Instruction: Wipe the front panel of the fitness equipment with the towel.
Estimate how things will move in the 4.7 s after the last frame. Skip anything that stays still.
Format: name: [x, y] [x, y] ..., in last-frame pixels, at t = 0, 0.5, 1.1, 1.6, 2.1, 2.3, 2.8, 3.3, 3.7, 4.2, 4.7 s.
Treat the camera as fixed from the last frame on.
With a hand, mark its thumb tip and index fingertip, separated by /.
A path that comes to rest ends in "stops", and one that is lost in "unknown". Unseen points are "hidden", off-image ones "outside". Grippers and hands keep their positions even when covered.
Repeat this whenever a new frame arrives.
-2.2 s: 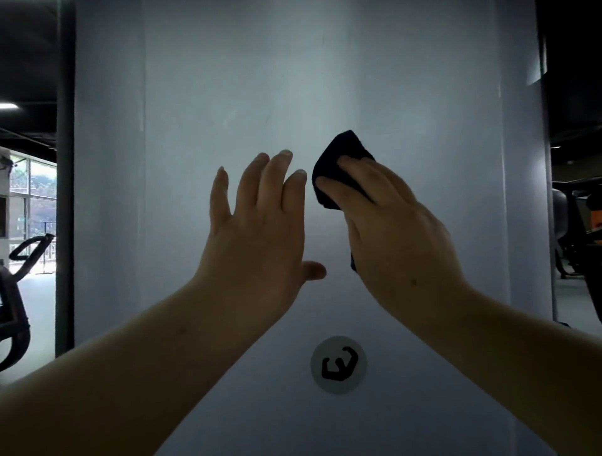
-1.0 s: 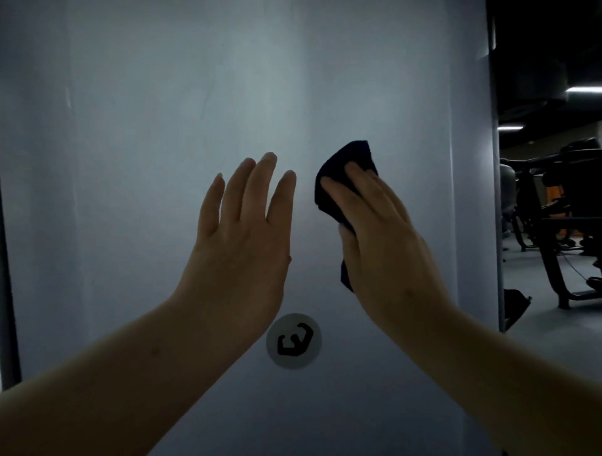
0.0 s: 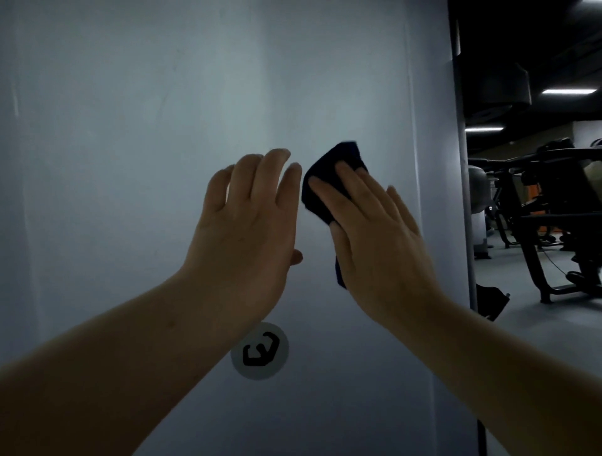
dark blue towel: [336, 186] [347, 173] [360, 194] [382, 216] [405, 227] [416, 202] [439, 202] [442, 211] [446, 194] [448, 202] [444, 221]
left hand: [287, 256]/[279, 169] [317, 237]/[305, 147] [339, 241]/[321, 137] [356, 261]/[353, 163] [378, 261]/[378, 163] [398, 253]/[388, 160] [399, 238]/[414, 169] [409, 229]/[429, 160] [421, 242]/[430, 161] [420, 257]/[427, 162] [418, 262]/[426, 171]
right hand: [340, 223]/[325, 177] [346, 205]/[327, 160] [361, 228]/[348, 180] [376, 244]/[368, 198] [402, 246]/[397, 204] [412, 211]/[409, 172] [432, 208]/[429, 170] [434, 221]/[432, 178] [438, 197]/[441, 157] [440, 202]/[446, 162] [441, 220]/[443, 179]

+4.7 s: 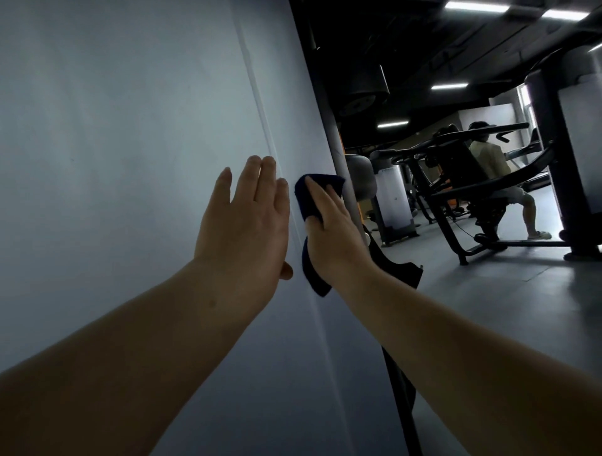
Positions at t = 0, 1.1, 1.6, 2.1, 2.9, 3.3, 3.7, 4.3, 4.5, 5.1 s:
dark blue towel: [318, 212] [336, 239] [319, 273] [295, 276] [240, 290] [208, 293] [181, 277] [152, 245] [138, 301] [119, 296]
left hand: [295, 259]/[281, 165] [295, 283]/[289, 194] [283, 311]/[285, 230] [253, 327]/[246, 240] [187, 363]/[169, 279] [152, 385]/[128, 297] [123, 387]/[91, 304] [69, 412]/[40, 327] outside/[35, 355] outside/[10, 373]
right hand: [313, 212]/[309, 171] [327, 237]/[331, 199] [307, 282]/[305, 234] [287, 301]/[279, 252] [241, 333]/[223, 283] [218, 334]/[185, 288] [196, 323]/[159, 274] [168, 293]/[135, 243] [162, 353]/[110, 302] [144, 351]/[91, 294]

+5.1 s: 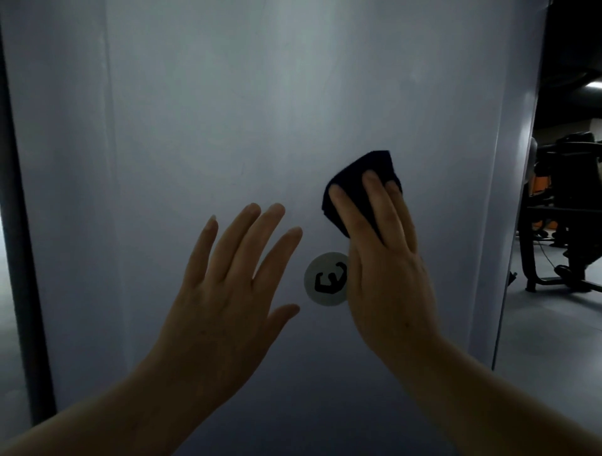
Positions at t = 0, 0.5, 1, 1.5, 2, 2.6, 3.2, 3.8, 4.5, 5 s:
dark blue towel: [362, 196] [305, 197] [259, 242] [247, 226] [237, 191] [205, 133] [152, 220] [102, 166] [36, 183] [46, 208]
left hand: [291, 303]/[279, 227] [269, 314]/[224, 245] [245, 329]/[190, 266] [205, 319]/[166, 235] [196, 299]/[150, 209] [190, 294]/[146, 218] [146, 321]/[110, 260] [84, 292]/[47, 226] [46, 293]/outside [43, 326]/[10, 279]
right hand: [359, 247]/[349, 188] [321, 252]/[286, 199] [285, 280]/[240, 236] [278, 261]/[231, 227] [270, 236]/[218, 192] [240, 182]/[190, 140] [172, 253]/[141, 228] [114, 204]/[103, 179] [30, 218]/[28, 192] [35, 260]/[30, 224]

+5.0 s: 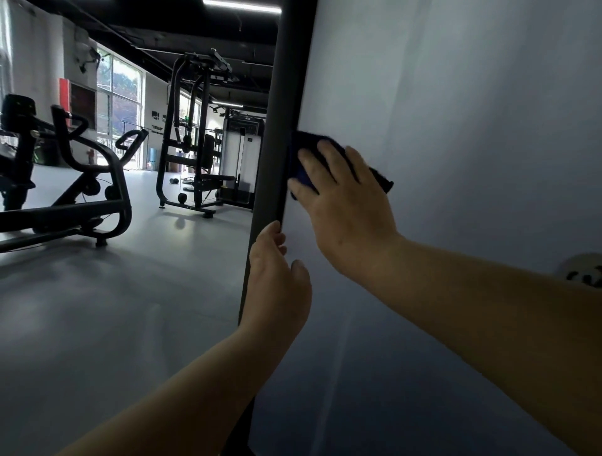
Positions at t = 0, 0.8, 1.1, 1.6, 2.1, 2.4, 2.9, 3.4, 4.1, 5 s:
dark blue towel: [322, 165] [351, 198] [396, 172] [435, 223] [473, 270] [513, 247] [557, 294] outside outside outside
left hand: [296, 258]/[277, 216] [316, 273]/[308, 228] [353, 276]/[343, 221] [378, 284]/[375, 226] [401, 298]/[409, 238] [436, 294]/[452, 238] [488, 299]/[511, 249] [562, 306]/[593, 257] outside outside
right hand: [315, 205]/[297, 177] [359, 230]/[335, 205] [410, 211]/[381, 180] [452, 257]/[417, 222] [502, 298]/[458, 258] [526, 293]/[502, 238] [566, 337]/[547, 282] outside outside outside

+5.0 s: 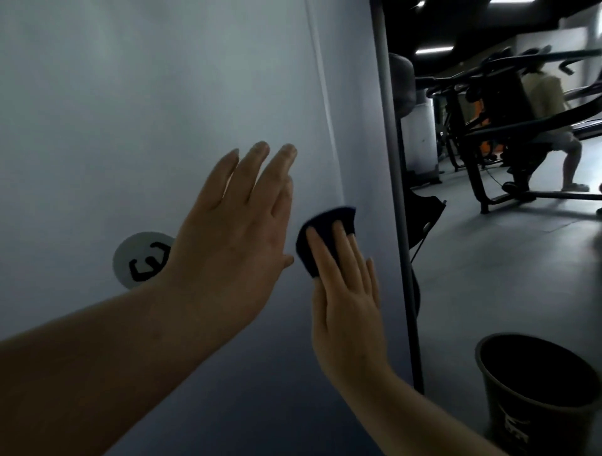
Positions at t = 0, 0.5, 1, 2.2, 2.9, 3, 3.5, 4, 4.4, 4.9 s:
dark blue towel: [326, 244] [351, 262] [366, 236] [385, 241] [393, 255] [389, 267] [369, 275] [360, 273] [319, 267] [291, 291]
left hand: [283, 251]/[274, 173] [322, 230]/[338, 153] [336, 218]/[352, 144] [351, 220]/[371, 174] [356, 280]/[365, 215] [333, 302]/[344, 227] [301, 314]/[311, 232] [273, 336]/[287, 250] [255, 342]/[255, 250] [228, 373]/[215, 279]
right hand: [320, 276]/[316, 230] [346, 284]/[345, 239] [354, 252]/[354, 212] [374, 245]/[382, 206] [387, 248]/[394, 214] [378, 270]/[387, 232] [359, 301]/[360, 260] [348, 299]/[351, 257] [315, 302]/[305, 257] [294, 329]/[274, 287]

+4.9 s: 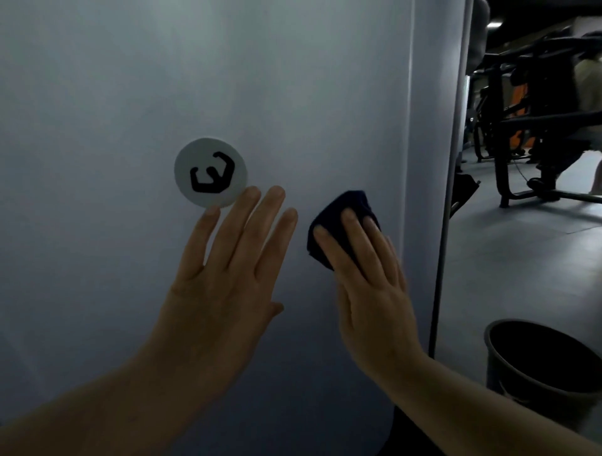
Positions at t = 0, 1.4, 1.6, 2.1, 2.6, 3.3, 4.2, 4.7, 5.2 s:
dark blue towel: [343, 232] [208, 227] [189, 247] [139, 251] [94, 234] [21, 262] [19, 299] [20, 350] outside
left hand: [271, 305]/[273, 205] [199, 320]/[136, 253] [169, 321]/[115, 259] [113, 331]/[50, 272] [85, 332]/[27, 276] outside [38, 328]/[11, 272] [55, 372]/[28, 319] outside
right hand: [339, 272]/[328, 225] [222, 277]/[180, 224] [204, 294]/[159, 243] [163, 291]/[108, 249] [134, 260]/[78, 227] [87, 307]/outside [126, 353]/[82, 276] [84, 397]/[59, 316] [66, 423]/[25, 336]

